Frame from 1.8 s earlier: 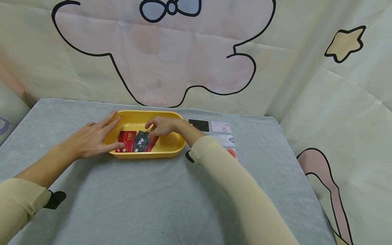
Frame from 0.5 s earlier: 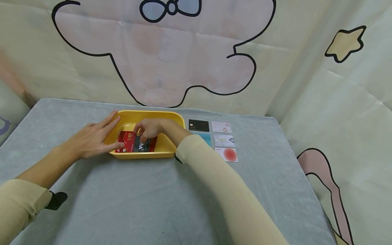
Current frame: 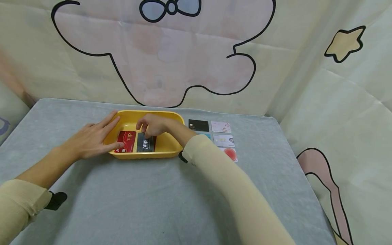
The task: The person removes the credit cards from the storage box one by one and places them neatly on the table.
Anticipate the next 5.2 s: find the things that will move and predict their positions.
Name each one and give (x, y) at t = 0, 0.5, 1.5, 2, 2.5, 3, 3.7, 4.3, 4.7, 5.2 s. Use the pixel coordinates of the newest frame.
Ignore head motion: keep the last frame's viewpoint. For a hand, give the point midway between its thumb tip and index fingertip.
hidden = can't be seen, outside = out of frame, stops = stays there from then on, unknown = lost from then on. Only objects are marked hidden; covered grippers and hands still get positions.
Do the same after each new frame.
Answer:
dark gray VIP card: (146, 143) (149, 143) (166, 138) (180, 134) (193, 139) (201, 153) (205, 164) (206, 170) (205, 169) (203, 171)
right hand: (142, 135) (145, 133) (168, 128) (186, 124) (201, 130) (208, 146) (213, 158) (216, 167) stops

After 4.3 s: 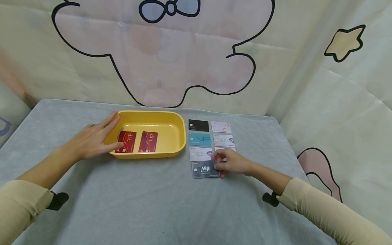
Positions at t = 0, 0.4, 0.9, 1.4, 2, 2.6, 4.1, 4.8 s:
right hand: (216, 167) (214, 167) (214, 168) (204, 141) (175, 129) (163, 129) (145, 133) (145, 136)

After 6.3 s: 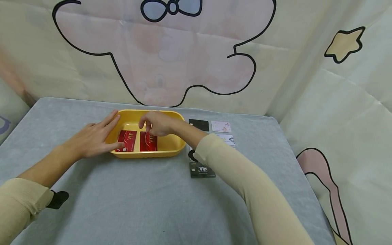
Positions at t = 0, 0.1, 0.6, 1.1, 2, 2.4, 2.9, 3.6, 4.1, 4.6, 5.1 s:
red VIP card: (148, 142) (149, 142) (153, 142) (165, 140) (192, 137) (206, 146) (217, 161) (228, 167) stops
right hand: (146, 131) (147, 132) (153, 136) (167, 135) (199, 135) (215, 143) (225, 155) (237, 164) (240, 169) stops

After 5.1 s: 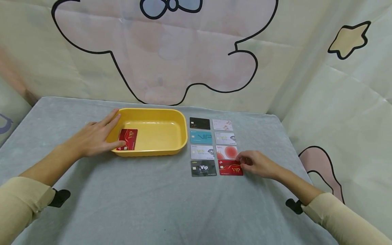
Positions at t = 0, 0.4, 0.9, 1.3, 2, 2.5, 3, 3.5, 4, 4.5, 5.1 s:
right hand: (240, 166) (226, 146) (192, 119) (177, 120) (160, 129) (154, 131) (145, 130) (135, 131) (130, 133) (130, 135) (133, 135)

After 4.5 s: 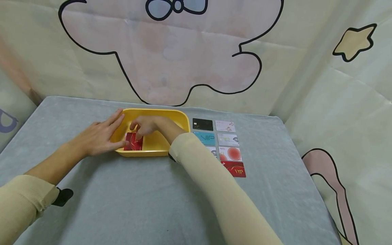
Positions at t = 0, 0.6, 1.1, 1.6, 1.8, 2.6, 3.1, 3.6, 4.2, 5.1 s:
red VIP card: (134, 142) (136, 142) (137, 139) (138, 139) (137, 139) (151, 137) (164, 133) (180, 148) (193, 170) (209, 189)
right hand: (134, 136) (136, 136) (140, 131) (140, 131) (139, 132) (155, 132) (173, 129) (191, 143) (203, 164) (219, 183)

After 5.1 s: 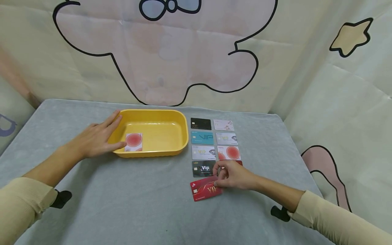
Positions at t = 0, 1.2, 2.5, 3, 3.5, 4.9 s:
right hand: (217, 182) (215, 177) (151, 130) (147, 131) (139, 132) (131, 136)

